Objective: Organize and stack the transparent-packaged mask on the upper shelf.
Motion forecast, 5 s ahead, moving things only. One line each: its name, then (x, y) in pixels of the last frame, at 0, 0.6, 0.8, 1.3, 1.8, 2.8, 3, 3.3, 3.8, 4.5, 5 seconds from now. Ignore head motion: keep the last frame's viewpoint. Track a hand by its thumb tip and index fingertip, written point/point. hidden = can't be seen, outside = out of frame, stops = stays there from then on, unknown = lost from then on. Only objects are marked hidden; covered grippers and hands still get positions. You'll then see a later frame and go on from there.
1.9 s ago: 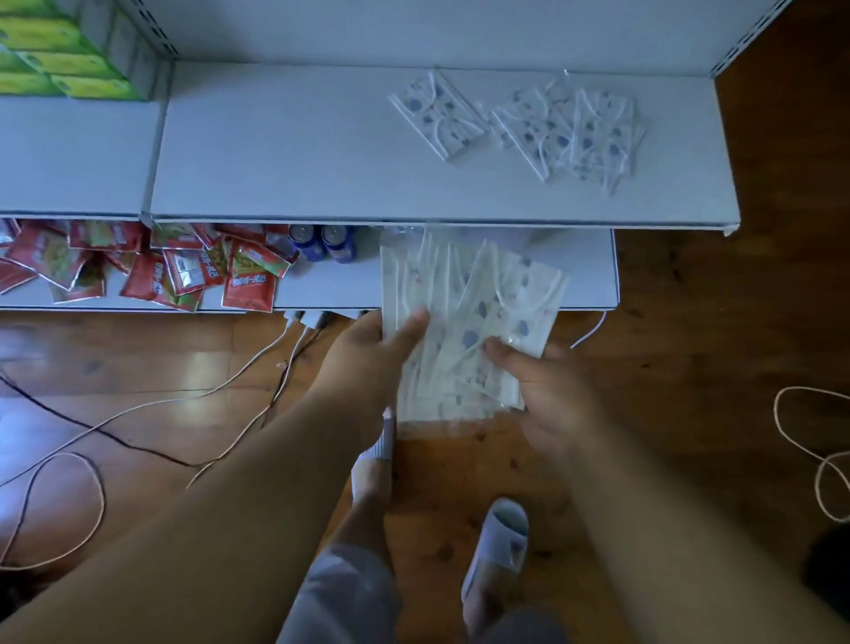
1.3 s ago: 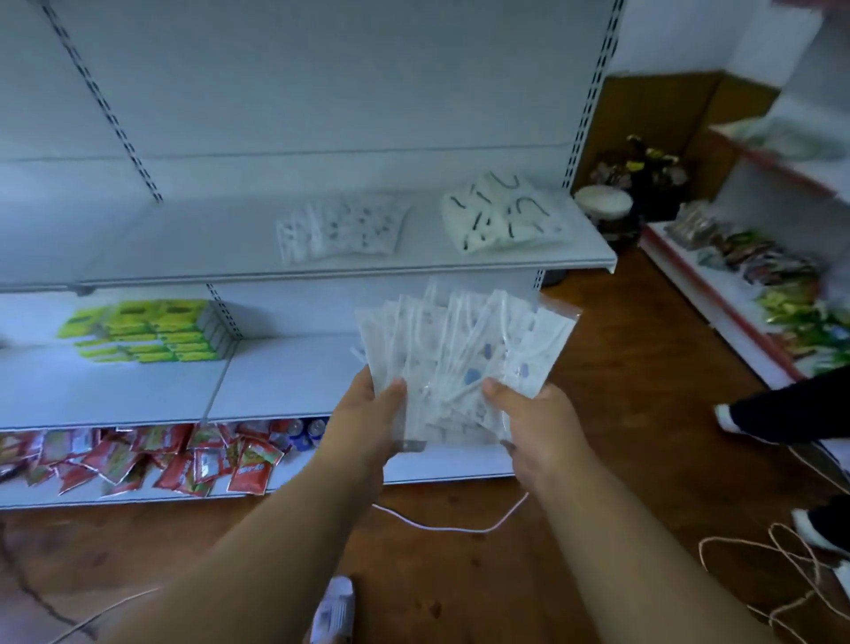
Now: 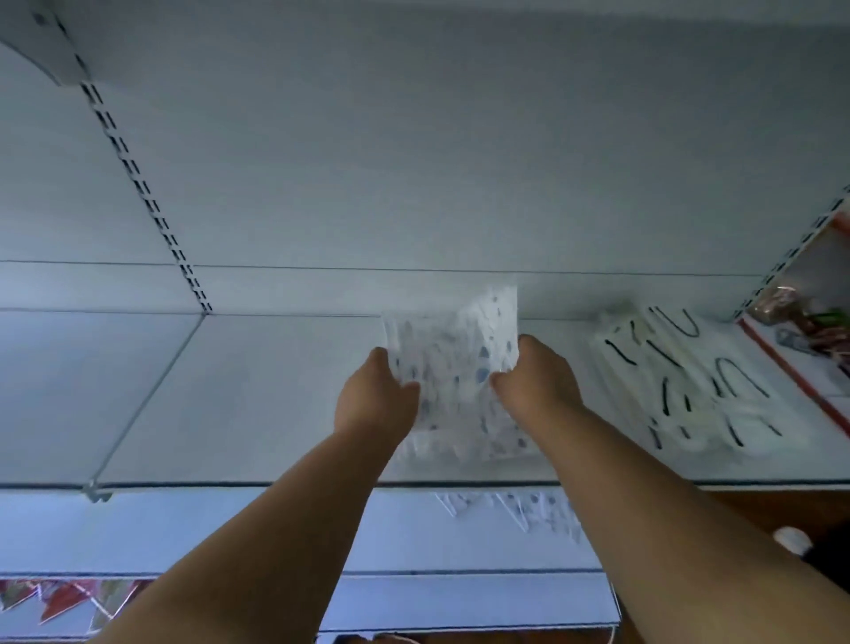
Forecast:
fanned bunch of packaged patterned masks: (454, 369) (482, 376) stops
packaged blue-patterned mask: (448, 479) (448, 479) (448, 479) (448, 479) (448, 479) (448, 479) (448, 479) (448, 479) (448, 479) (448, 479) (474, 486)
packaged blue-patterned mask: (515, 490) (515, 490) (515, 490) (515, 490) (515, 490) (515, 490) (515, 490) (515, 490) (474, 514) hidden hidden
packaged blue-patterned mask: hidden hidden hidden hidden (537, 477) (537, 477) (537, 477) (537, 477) (537, 477) (477, 529) hidden
packaged blue-patterned mask: hidden hidden hidden hidden hidden (565, 508) (563, 508) (510, 530) hidden hidden hidden
stack of packaged blue-patterned masks: (560, 492) (560, 492) (560, 492) (560, 492) (560, 492) (492, 527) (488, 529) (479, 528) (462, 517) (439, 527) (437, 539)
left hand: (410, 382)/(393, 375) (469, 452)/(464, 419) (533, 530)/(530, 500) (578, 617)/(567, 588) (546, 571)/(539, 551) (507, 565)/(503, 536) (509, 566)/(483, 519) (504, 543)/(480, 517) (495, 529)/(496, 538) (469, 532)/(471, 542) (448, 539)/(450, 542)
right hand: (496, 370)/(505, 359) (508, 401)/(520, 390) (567, 454)/(577, 447) (612, 570)/(600, 551) (568, 559)/(568, 525) (549, 554)/(544, 524) (547, 550)/(549, 523) (526, 554)/(519, 549) (514, 564)/(500, 551) (484, 532)/(469, 524) (485, 531)/(482, 513)

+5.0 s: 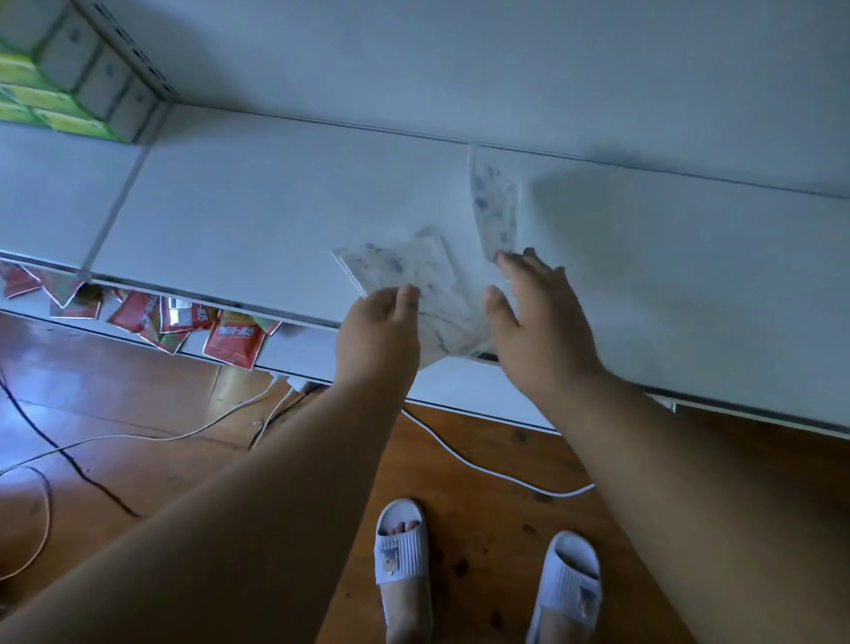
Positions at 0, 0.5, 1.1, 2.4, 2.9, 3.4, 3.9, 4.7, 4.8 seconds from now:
stack of packaged blue-patterned masks: (414, 295) (490, 414) hidden hidden hidden hidden hidden hidden hidden
left hand: (411, 287)/(419, 295) (510, 488)/(380, 343) unknown
right hand: (489, 288)/(495, 260) (539, 461)/(535, 445) unknown

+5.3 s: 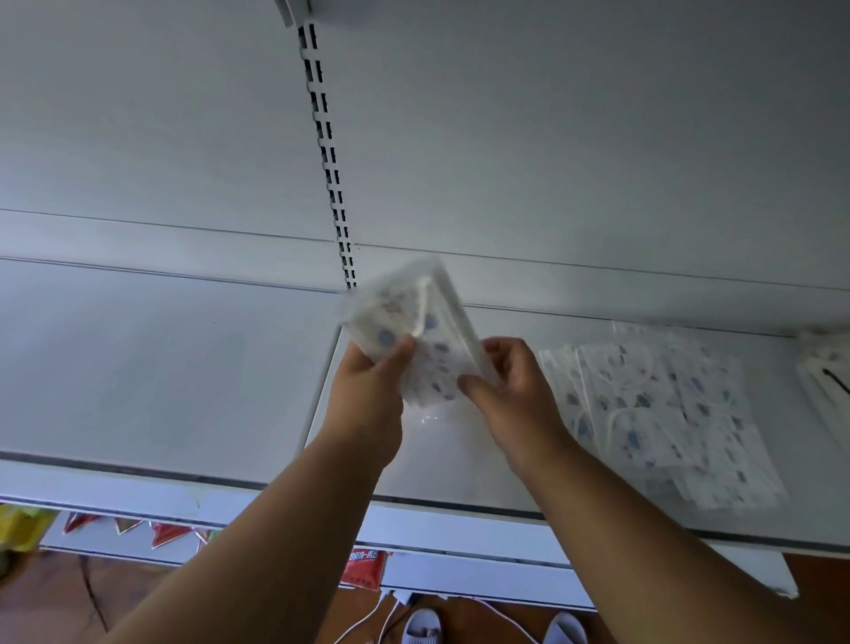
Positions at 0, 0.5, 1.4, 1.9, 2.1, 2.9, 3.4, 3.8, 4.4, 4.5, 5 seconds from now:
stack of packaged blue-patterned masks: (418, 335) (434, 353) (431, 370) (449, 372) (447, 370) (435, 347) (438, 338) (435, 333) (439, 321) stops
left hand: (411, 343)/(412, 325) (400, 380)/(372, 326) (385, 359)/(372, 338) (381, 382)/(373, 364) (381, 377)/(376, 358) (375, 332)/(366, 344) (376, 340)/(370, 327) (363, 337)/(372, 323) (385, 304)/(372, 303) (383, 303)/(375, 309) (396, 343)/(387, 312)
right hand: (452, 380)/(473, 351) (478, 367)/(496, 348) (473, 343)/(484, 343) (484, 375)/(505, 347) (490, 375)/(496, 345) (495, 351)/(510, 366) (497, 340)/(495, 340) (506, 331)/(501, 332) (504, 309)/(502, 313) (496, 307)/(495, 319) (472, 356)/(491, 322)

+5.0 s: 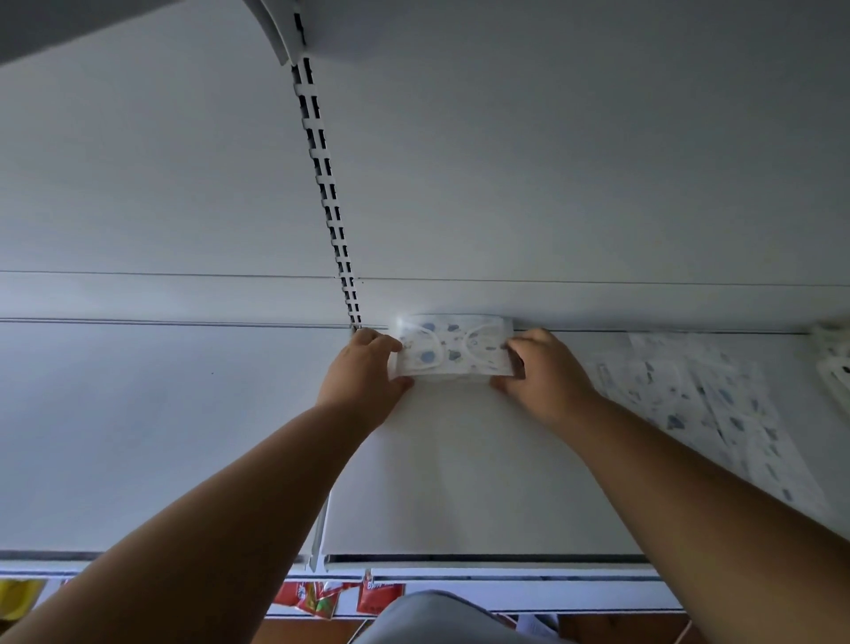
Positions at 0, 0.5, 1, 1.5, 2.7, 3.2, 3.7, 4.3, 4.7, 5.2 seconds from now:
second stack of packaged blue-patterned masks: hidden hidden (667, 436) (675, 442) (678, 434) (657, 422) (627, 399) (459, 383) (471, 425) (481, 419)
left hand: (410, 378)/(397, 344) (421, 378)/(401, 343) (598, 450)/(586, 433) (672, 430)/(617, 405) (689, 420)/(671, 416) (671, 415)/(640, 389) (633, 408)/(606, 368) (449, 402)/(439, 360) (436, 462)/(401, 402) (425, 441)/(415, 398)
right hand: (491, 385)/(505, 345) (489, 371)/(508, 345) (653, 418)/(674, 397) (747, 442)/(742, 419) (732, 413)/(738, 395) (689, 403)/(688, 385) (640, 416)/(644, 373) (519, 425)/(517, 380) (523, 448)/(540, 382) (520, 429)/(527, 404)

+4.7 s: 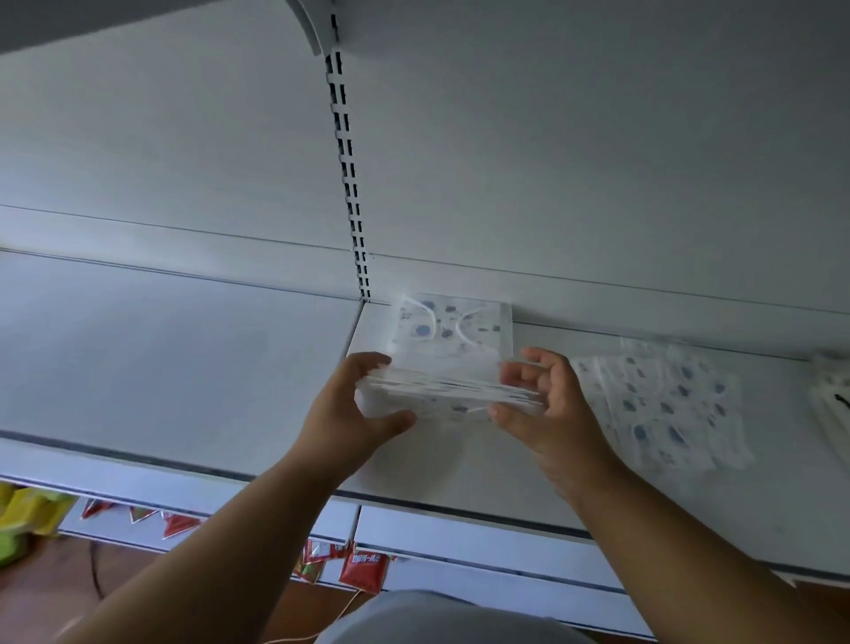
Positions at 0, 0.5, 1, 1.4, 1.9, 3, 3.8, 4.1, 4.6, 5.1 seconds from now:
second stack of packaged blue-patterned masks: (449, 392) (461, 390) (461, 387) (458, 389) (461, 390) (457, 318) (457, 318) (454, 320) (465, 317) (465, 317)
third stack of packaged blue-patterned masks: (651, 412) (651, 412) (651, 412) (651, 412) (651, 412) (651, 412) (651, 412) (651, 412) (651, 412) (635, 431)
left hand: (412, 418)/(388, 362) (405, 400)/(402, 362) (397, 380)/(393, 379) (402, 392)/(395, 369) (404, 399)/(408, 374) (424, 336)/(404, 296) (412, 360)/(423, 313) (430, 356)/(433, 309) (477, 367)/(482, 336) (634, 411)/(611, 395)
right hand: (489, 414)/(516, 360) (494, 402)/(501, 379) (506, 392)/(520, 389) (514, 395)/(518, 379) (504, 405)/(510, 380) (491, 325)/(508, 318) (484, 358)/(497, 324) (490, 375)/(495, 337) (541, 348)/(543, 321) (646, 416)/(652, 404)

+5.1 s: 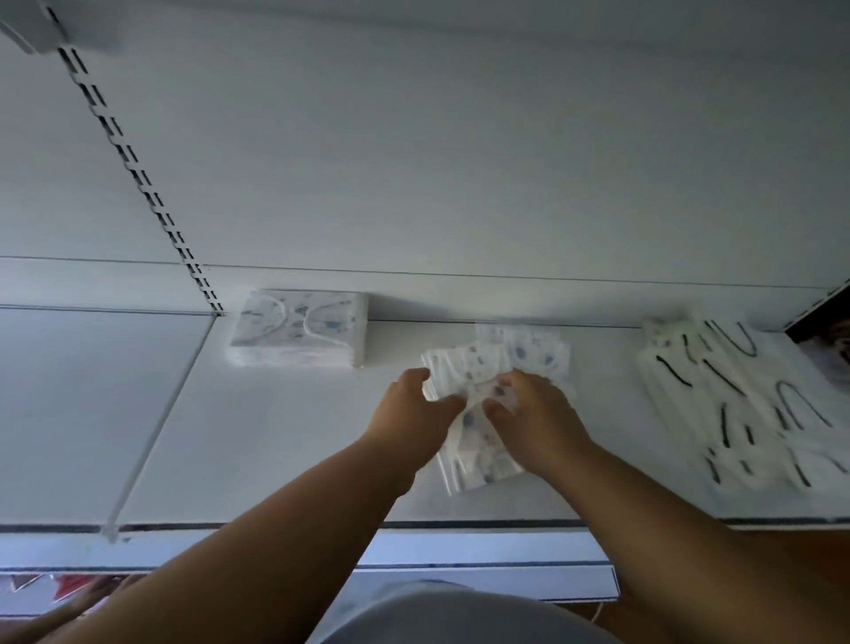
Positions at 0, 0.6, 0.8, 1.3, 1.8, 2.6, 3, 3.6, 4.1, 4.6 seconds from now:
third stack of packaged blue-patterned masks: (474, 414) (495, 406) (499, 405) (419, 360) (296, 354) (304, 406) (299, 407) (296, 373) (298, 316) (299, 315)
left hand: (461, 396)/(446, 382) (475, 385)/(462, 394) (475, 394)/(468, 385) (431, 370)/(418, 343) (278, 361)/(290, 332) (240, 409)/(246, 388) (230, 408)/(226, 404) (223, 387)/(207, 388) (250, 317)/(241, 307) (272, 346)/(275, 323)
right hand: (482, 398)/(495, 385) (518, 385)/(517, 372) (524, 387)/(540, 360) (426, 380)/(431, 352) (346, 405)/(386, 374) (349, 407)/(352, 391) (366, 413)/(363, 419) (360, 377)/(358, 382) (339, 319)/(359, 319) (317, 354)/(326, 327)

